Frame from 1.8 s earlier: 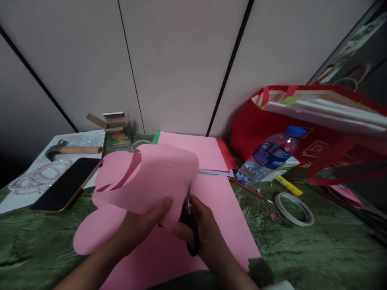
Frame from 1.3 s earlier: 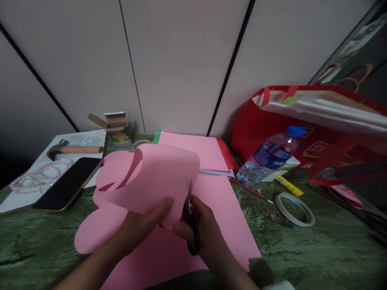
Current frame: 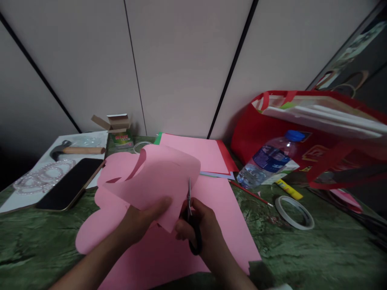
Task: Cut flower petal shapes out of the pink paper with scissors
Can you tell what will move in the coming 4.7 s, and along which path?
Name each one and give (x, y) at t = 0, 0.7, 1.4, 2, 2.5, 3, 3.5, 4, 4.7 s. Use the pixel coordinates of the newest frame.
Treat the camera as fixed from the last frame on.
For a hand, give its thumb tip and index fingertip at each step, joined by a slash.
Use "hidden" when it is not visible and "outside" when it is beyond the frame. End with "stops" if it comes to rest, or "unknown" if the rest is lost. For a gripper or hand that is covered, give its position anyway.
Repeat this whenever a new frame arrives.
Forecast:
left hand: (169, 196)/(168, 195) (166, 195)/(169, 197) (166, 197)/(165, 184) (167, 198)/(164, 183) (167, 197)/(165, 185) (166, 198)/(165, 185) (163, 197)/(165, 194) (163, 193)/(160, 187) (164, 195)/(162, 187)

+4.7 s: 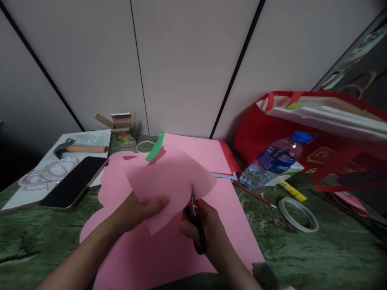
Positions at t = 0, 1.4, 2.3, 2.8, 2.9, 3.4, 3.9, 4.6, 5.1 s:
pink paper piece with petal outline: (166, 183) (164, 184) (164, 186) (163, 186) (163, 186) (164, 186) (172, 183) (176, 178) (171, 176)
left hand: (169, 194)/(167, 186) (164, 196)/(163, 189) (163, 201)/(164, 190) (162, 201)/(163, 190) (162, 201)/(163, 191) (162, 201)/(161, 191) (161, 195)/(169, 188) (180, 190)/(190, 204) (174, 187)/(178, 192)
right hand: (173, 226)/(186, 213) (174, 227)/(183, 215) (175, 233)/(186, 231) (176, 232)/(188, 230) (175, 232)/(187, 231) (175, 232)/(188, 232) (182, 219)/(188, 223) (177, 220)/(185, 209) (177, 217)/(177, 212)

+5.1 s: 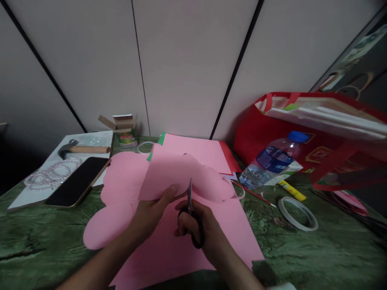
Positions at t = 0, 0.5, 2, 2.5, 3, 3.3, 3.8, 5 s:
black-handled scissors: (190, 211) (196, 210) (197, 211) (198, 211) (197, 211) (197, 210) (197, 210) (195, 213)
pink paper piece with petal outline: (172, 175) (177, 180) (179, 181) (178, 180) (178, 180) (176, 179) (174, 179) (173, 181)
left hand: (174, 185)/(178, 190) (177, 192)/(176, 199) (179, 194)/(178, 201) (179, 191)/(177, 197) (179, 190)/(177, 193) (178, 189)/(176, 193) (175, 189)/(174, 193) (182, 193)/(176, 187)
right hand: (178, 214)/(177, 210) (177, 217)/(186, 214) (178, 215)/(191, 214) (178, 217)/(189, 212) (177, 218)/(186, 211) (178, 218)/(185, 212) (178, 214)/(186, 216) (177, 221)/(183, 212)

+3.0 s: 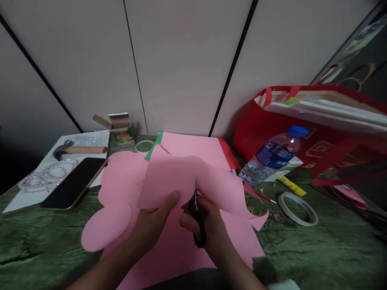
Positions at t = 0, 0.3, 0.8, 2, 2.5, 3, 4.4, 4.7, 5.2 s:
pink paper piece with petal outline: (175, 180) (174, 179) (172, 178) (171, 181) (170, 181) (169, 180) (168, 176) (168, 175) (168, 173)

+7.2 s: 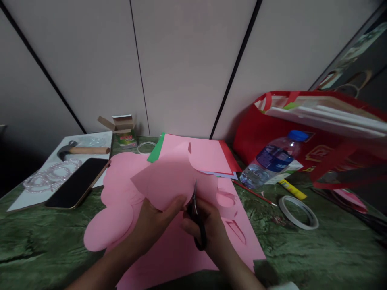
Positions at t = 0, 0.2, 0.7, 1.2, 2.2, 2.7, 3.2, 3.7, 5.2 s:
left hand: (182, 196)/(182, 199) (181, 196)/(182, 201) (179, 195)/(181, 203) (179, 195)/(180, 205) (177, 193)/(176, 207) (175, 189)/(177, 201) (182, 197)/(183, 200) (182, 197)/(182, 196) (180, 197)/(180, 203)
right hand: (177, 223)/(184, 213) (177, 223)/(184, 214) (177, 221)/(184, 214) (178, 221)/(184, 218) (182, 222)/(185, 221) (178, 223)/(183, 222) (176, 226)/(184, 215) stops

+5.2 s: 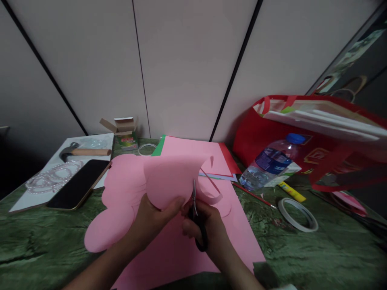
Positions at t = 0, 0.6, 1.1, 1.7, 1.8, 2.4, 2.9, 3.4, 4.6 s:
left hand: (180, 198)/(180, 204) (179, 197)/(177, 207) (177, 192)/(178, 200) (183, 198)/(184, 198) (183, 198)/(184, 196) (183, 197)/(182, 191) (181, 196)/(179, 194) (179, 197)/(180, 199) (173, 190)/(171, 207)

